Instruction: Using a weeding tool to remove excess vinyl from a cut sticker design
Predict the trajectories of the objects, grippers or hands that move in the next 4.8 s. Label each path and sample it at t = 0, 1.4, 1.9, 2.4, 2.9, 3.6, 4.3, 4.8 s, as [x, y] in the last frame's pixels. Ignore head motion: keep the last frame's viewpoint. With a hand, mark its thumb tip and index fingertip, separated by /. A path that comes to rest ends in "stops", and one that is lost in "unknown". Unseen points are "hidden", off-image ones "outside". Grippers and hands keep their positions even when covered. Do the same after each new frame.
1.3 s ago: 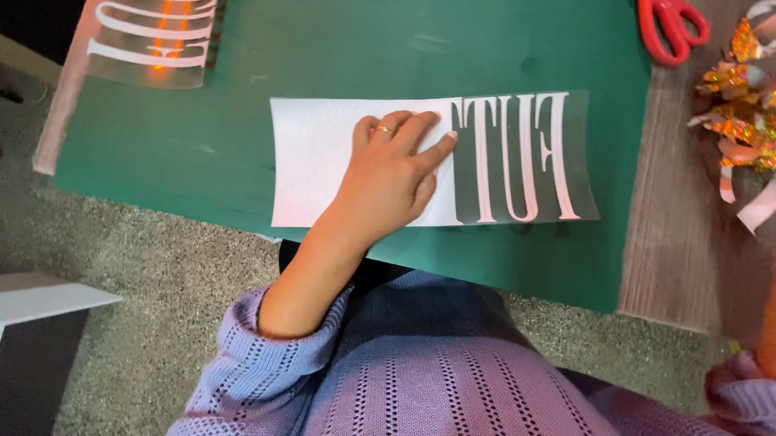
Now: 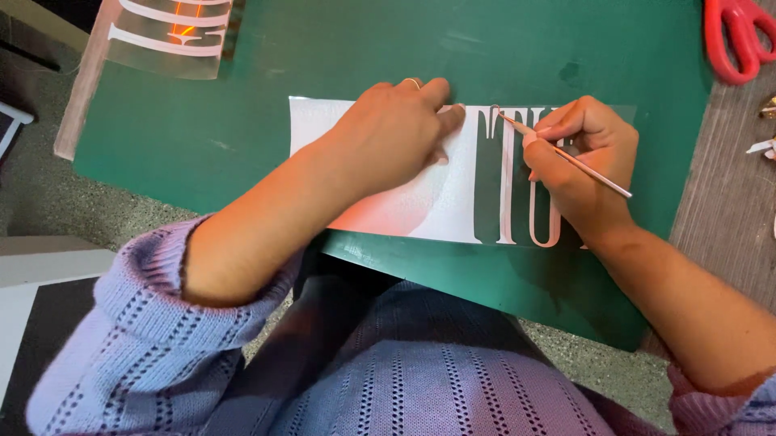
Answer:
metal hook weeding tool: [565, 155] [588, 162] [569, 154] [566, 153] [569, 153] [566, 152] [563, 144] [548, 151]
left hand: [441, 154]/[449, 118] [453, 102]/[505, 111] [464, 89]/[478, 100] [475, 108]/[486, 99] [473, 101]/[485, 105] [472, 103]/[492, 106] [452, 99]/[455, 115] [417, 129]/[429, 144]
right hand: [532, 138]/[551, 149] [545, 151]/[569, 156] [532, 139]/[552, 144] [530, 138]/[550, 147] [530, 137]/[549, 147] [527, 137]/[546, 146] [529, 127]/[538, 125] [509, 134]/[514, 135]

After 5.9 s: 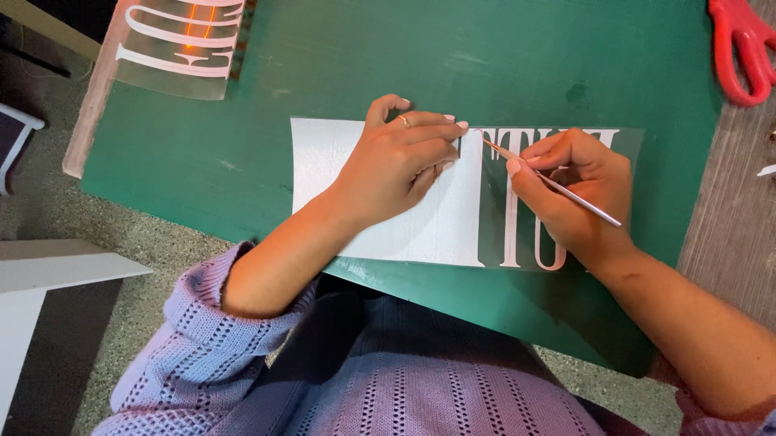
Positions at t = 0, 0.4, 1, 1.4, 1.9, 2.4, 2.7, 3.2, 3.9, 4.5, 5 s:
metal hook weeding tool: [548, 182] [534, 194] [543, 186] [548, 183] [555, 180] [548, 189] [546, 194] [548, 194] [603, 150] [593, 154] [586, 157]
left hand: [446, 153]/[453, 161] [436, 148]/[444, 162] [439, 146]/[445, 157] [438, 146]/[444, 158] [433, 144]/[443, 160] [445, 156]/[483, 124] [458, 130]/[475, 144] [446, 154]/[439, 168] [460, 175]/[473, 167] [445, 182]/[461, 201] [456, 189]/[456, 200]
right hand: [512, 165]/[538, 179] [500, 177]/[522, 189] [509, 169]/[537, 189] [507, 168]/[536, 184] [512, 164]/[540, 180] [509, 173]/[542, 191] [509, 181]/[540, 194] [508, 180]/[537, 192] [591, 119]/[579, 117] [580, 123]/[563, 121] [575, 124]/[557, 124]

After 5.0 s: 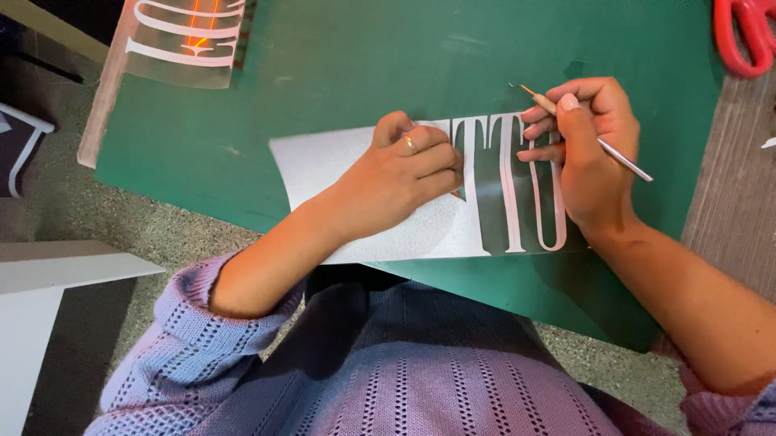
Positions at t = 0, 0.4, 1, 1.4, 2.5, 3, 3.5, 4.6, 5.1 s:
metal hook weeding tool: [581, 131] [582, 129] [581, 129] [578, 131] [631, 81] [568, 263] [563, 277] [593, 254] [594, 254]
left hand: [452, 166]/[452, 178] [458, 172]/[453, 186] [460, 196]/[457, 203] [463, 206]/[455, 219] [449, 229]/[457, 235] [454, 233]/[456, 244] [452, 233]/[455, 246] [445, 232]/[450, 241] [432, 238]/[439, 245]
right hand: [568, 98]/[551, 99] [570, 98]/[552, 100] [566, 98]/[551, 96] [565, 99]/[547, 98] [608, 60]/[599, 55] [507, 257]/[537, 262] [499, 268]/[537, 275] [529, 252]/[561, 252] [529, 252]/[560, 255]

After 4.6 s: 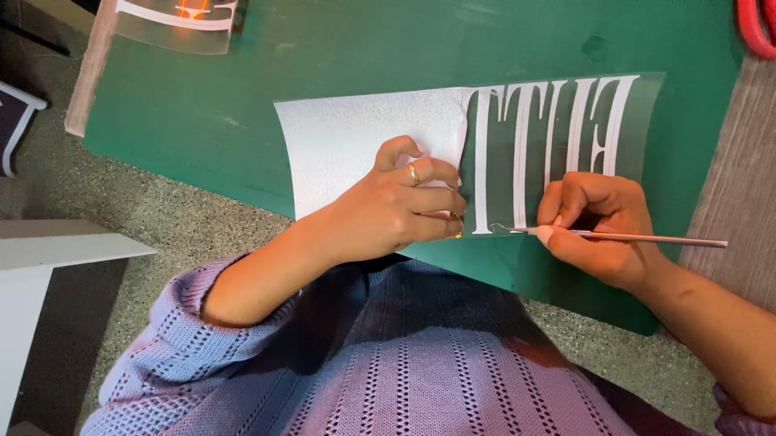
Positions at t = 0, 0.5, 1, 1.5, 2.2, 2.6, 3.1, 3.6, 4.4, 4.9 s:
white vinyl lettering sheet on clear backing: [467, 162] [466, 163] [468, 166] [467, 158] [480, 158] [479, 156] [483, 158] [485, 148] [468, 159] [468, 159]
metal hook weeding tool: [609, 236] [610, 236] [619, 228] [643, 178] [705, 66] [529, 143] [524, 149] [535, 139] [582, 311] [577, 230]
long gold and white vinyl strip: hidden [449, 199] [434, 178] [432, 143] [440, 187] [426, 192] [399, 210] [406, 257] [504, 315] hidden
left hand: [456, 212]/[460, 221] [442, 217]/[449, 226] [403, 194]/[421, 207] [403, 185]/[438, 162] [443, 163]/[450, 164] [438, 140]/[442, 147] [368, 187]/[379, 183] [366, 295]/[347, 297] [439, 322]/[440, 323] [484, 325]/[453, 289]
right hand: [542, 234]/[575, 234] [541, 234]/[574, 237] [549, 223]/[580, 227] [624, 175]/[637, 178] [694, 105]/[654, 102] [485, 176]/[526, 162] [488, 176]/[526, 165] [487, 165]/[526, 146] [515, 391]/[485, 273] unknown

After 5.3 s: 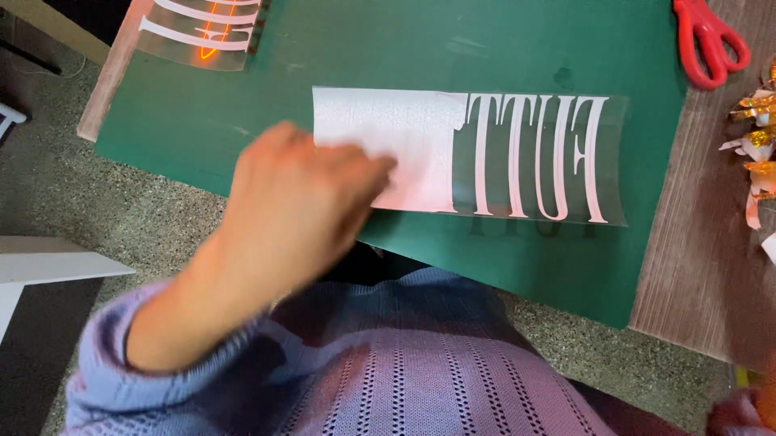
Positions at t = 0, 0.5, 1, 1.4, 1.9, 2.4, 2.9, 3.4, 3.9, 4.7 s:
metal hook weeding tool: [554, 180] [550, 139] [540, 146] [543, 137] [543, 138] [541, 141] [549, 136] [657, 51] [536, 138] [522, 142]
left hand: [374, 183]/[384, 171] [426, 173]/[433, 135] [423, 174]/[438, 127] [422, 175]/[447, 124] [425, 181]/[447, 123] [425, 181]/[449, 121] [426, 181]/[450, 118] [430, 189]/[451, 117] [429, 180]/[441, 120] [432, 180]/[441, 123]

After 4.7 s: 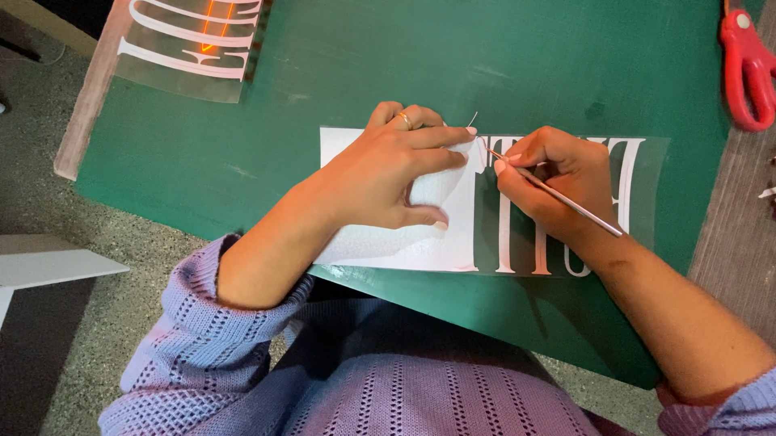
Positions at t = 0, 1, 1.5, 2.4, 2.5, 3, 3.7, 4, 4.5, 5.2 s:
metal hook weeding tool: [552, 191] [566, 186] [571, 190] [554, 191] [548, 194] [555, 187] [583, 195] [635, 166] [619, 158] [756, 80]
tiny gold vinyl scrap: hidden hidden hidden hidden hidden [481, 160] [484, 164] [508, 195] [500, 187] [488, 176]
left hand: [452, 233]/[461, 166] [451, 231]/[460, 166] [452, 231]/[459, 165] [454, 231]/[459, 165] [455, 228]/[458, 166] [453, 227]/[458, 164] [455, 229]/[458, 164] [454, 240]/[464, 165] [490, 189]/[479, 170] [475, 182]/[477, 169]
right hand: [500, 167]/[522, 178] [508, 172]/[537, 180] [508, 182]/[528, 187] [501, 165]/[525, 177] [501, 167]/[526, 184] [501, 167]/[529, 183] [514, 181]/[547, 189] [566, 179]/[595, 174] [561, 155]/[589, 156] [740, 31]/[740, 53]

